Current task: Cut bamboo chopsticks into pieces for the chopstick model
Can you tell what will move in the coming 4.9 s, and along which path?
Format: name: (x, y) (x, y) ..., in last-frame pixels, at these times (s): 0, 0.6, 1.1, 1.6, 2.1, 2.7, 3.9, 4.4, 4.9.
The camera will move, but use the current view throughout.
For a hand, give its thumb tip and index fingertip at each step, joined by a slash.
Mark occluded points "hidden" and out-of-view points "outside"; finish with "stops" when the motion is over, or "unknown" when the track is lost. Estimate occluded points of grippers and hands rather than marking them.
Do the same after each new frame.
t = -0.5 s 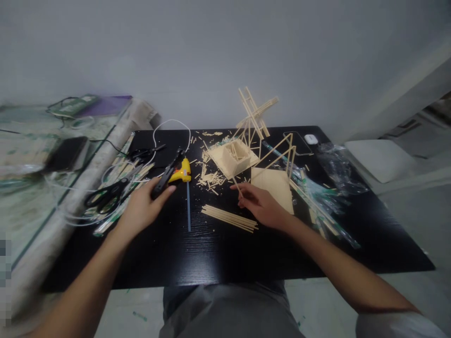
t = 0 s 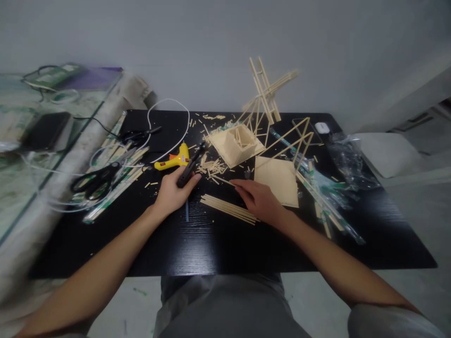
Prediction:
black cutting pliers: (192, 164) (206, 175) (213, 182) (219, 191) (220, 200) (222, 201) (219, 199) (207, 174) (215, 184)
bamboo chopstick: (227, 182) (234, 183) (237, 187) (242, 203) (244, 220) (246, 216) (245, 223) (240, 226) (229, 226)
left hand: (200, 176)/(194, 180) (198, 184)/(200, 173) (202, 192)/(208, 177) (213, 199)/(209, 194) (218, 209)/(212, 198) (219, 210)/(214, 198) (216, 204)/(200, 205) (212, 188)/(201, 196) (229, 208)/(219, 211)
right hand: (237, 189)/(229, 185) (240, 192)/(233, 185) (242, 195)/(233, 184) (238, 204)/(241, 178) (236, 210)/(234, 194) (238, 209)/(233, 192) (235, 211)/(232, 193) (233, 208)/(229, 185) (227, 204)/(229, 185)

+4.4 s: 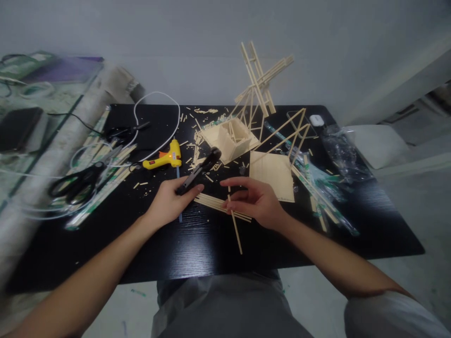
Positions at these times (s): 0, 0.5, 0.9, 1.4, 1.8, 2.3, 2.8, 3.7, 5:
black cutting pliers: (199, 172) (208, 183) (221, 191) (215, 184) (216, 185) (206, 179) (210, 180) (176, 169) (191, 175)
bamboo chopstick: (235, 225) (224, 226) (221, 222) (215, 221) (213, 225) (208, 222) (200, 223) (210, 173) (215, 178)
left hand: (205, 187)/(194, 196) (223, 207)/(213, 210) (226, 212)/(223, 212) (222, 211)/(215, 211) (221, 214)/(212, 213) (222, 207)/(217, 204) (221, 209)/(218, 207) (211, 192)/(202, 190) (221, 207)/(208, 197)
right hand: (227, 207)/(223, 183) (221, 203)/(223, 183) (225, 197)/(231, 182) (225, 193)/(227, 184) (223, 199)/(225, 187) (222, 200)/(222, 187) (219, 206)/(222, 201) (225, 195)/(224, 204) (218, 207)/(217, 211)

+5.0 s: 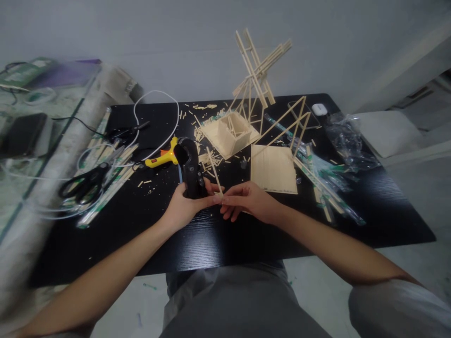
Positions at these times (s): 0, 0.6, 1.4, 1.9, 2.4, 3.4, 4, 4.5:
black cutting pliers: (192, 171) (209, 218) (211, 230) (191, 174) (201, 191) (199, 169) (199, 164) (200, 163)
bamboo chopstick: (215, 173) (218, 171) (223, 173) (216, 173) (221, 173) (223, 171) (222, 171) (225, 173)
left hand: (222, 201)/(210, 192) (217, 205)/(212, 199) (217, 208)/(214, 201) (223, 198)/(209, 195) (220, 200)/(210, 200) (220, 189)/(211, 188) (222, 186)/(213, 185) (223, 185)/(214, 183)
right hand: (219, 201)/(219, 206) (218, 198)/(219, 204) (219, 200)/(223, 206) (216, 210)/(218, 213) (216, 207)/(222, 190) (223, 188)/(221, 177) (222, 187)/(221, 184) (220, 188)/(222, 181)

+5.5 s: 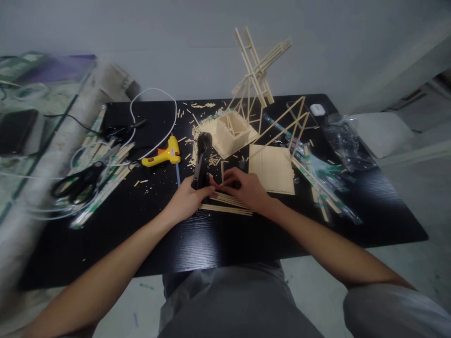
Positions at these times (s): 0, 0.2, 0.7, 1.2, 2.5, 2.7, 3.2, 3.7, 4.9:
black cutting pliers: (202, 161) (198, 158) (205, 181) (207, 182) (207, 172) (196, 166) (186, 162) (187, 169) (211, 188)
bamboo chopstick: (223, 171) (232, 165) (234, 168) (233, 165) (221, 176) (214, 174) (206, 166) (218, 152) (214, 152)
left hand: (220, 186)/(216, 184) (213, 181)/(208, 183) (187, 188)/(188, 176) (193, 189)/(189, 180) (224, 203)/(212, 195) (220, 195)/(207, 189) (218, 189)/(203, 181) (189, 177)/(191, 164) (199, 196)/(201, 196)
right hand: (220, 188)/(222, 180) (222, 188)/(226, 174) (227, 188)/(233, 163) (231, 185)/(235, 163) (217, 210)/(225, 187) (215, 205)/(222, 187) (212, 195)/(214, 205) (230, 184)/(232, 197) (229, 191)/(233, 203)

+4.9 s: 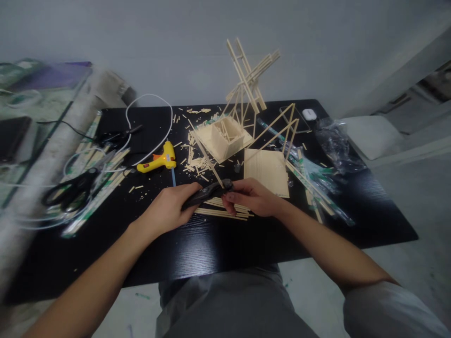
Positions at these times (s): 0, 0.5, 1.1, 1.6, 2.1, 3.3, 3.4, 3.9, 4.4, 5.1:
black cutting pliers: (206, 192) (206, 192) (204, 191) (205, 191) (205, 189) (204, 197) (205, 198) (205, 195) (189, 172) (184, 169)
bamboo chopstick: (209, 158) (209, 158) (210, 157) (209, 155) (208, 154) (224, 176) (225, 177) (227, 168) (217, 185) (204, 201)
left hand: (195, 200)/(197, 201) (198, 199)/(196, 202) (202, 198)/(191, 206) (199, 194)/(190, 206) (200, 192)/(188, 205) (207, 201)/(191, 203) (208, 202)/(192, 203) (207, 200)/(186, 203) (203, 186)/(199, 189) (202, 188)/(197, 194)
right hand: (224, 196)/(228, 208) (223, 195)/(227, 207) (225, 192)/(225, 205) (223, 193)/(225, 206) (223, 189)/(220, 201) (224, 183)/(220, 189) (223, 184)/(222, 191) (224, 180)/(223, 187) (216, 194)/(217, 202) (215, 219)/(213, 214)

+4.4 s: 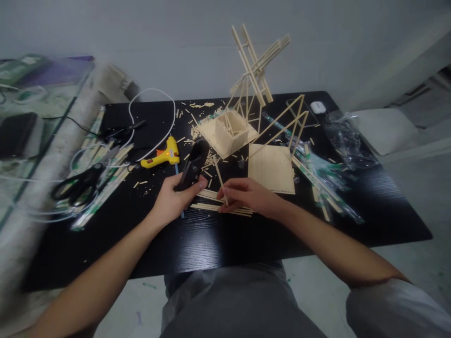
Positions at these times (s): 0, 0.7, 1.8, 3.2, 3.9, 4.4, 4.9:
black cutting pliers: (192, 167) (187, 165) (193, 171) (211, 181) (210, 181) (190, 170) (197, 179)
bamboo chopstick: (221, 181) (208, 196) (213, 183) (214, 144) (213, 145) (215, 162) (213, 177)
left hand: (206, 182)/(202, 185) (206, 184)/(200, 190) (211, 190)/(202, 191) (211, 192)/(197, 188) (207, 190)/(196, 186) (191, 177)/(186, 167) (219, 199)/(207, 173)
right hand: (219, 190)/(221, 197) (218, 215)/(216, 210) (216, 207)/(217, 194) (234, 177)/(237, 174) (232, 176)/(237, 174) (224, 187)/(235, 176) (217, 200)/(221, 189)

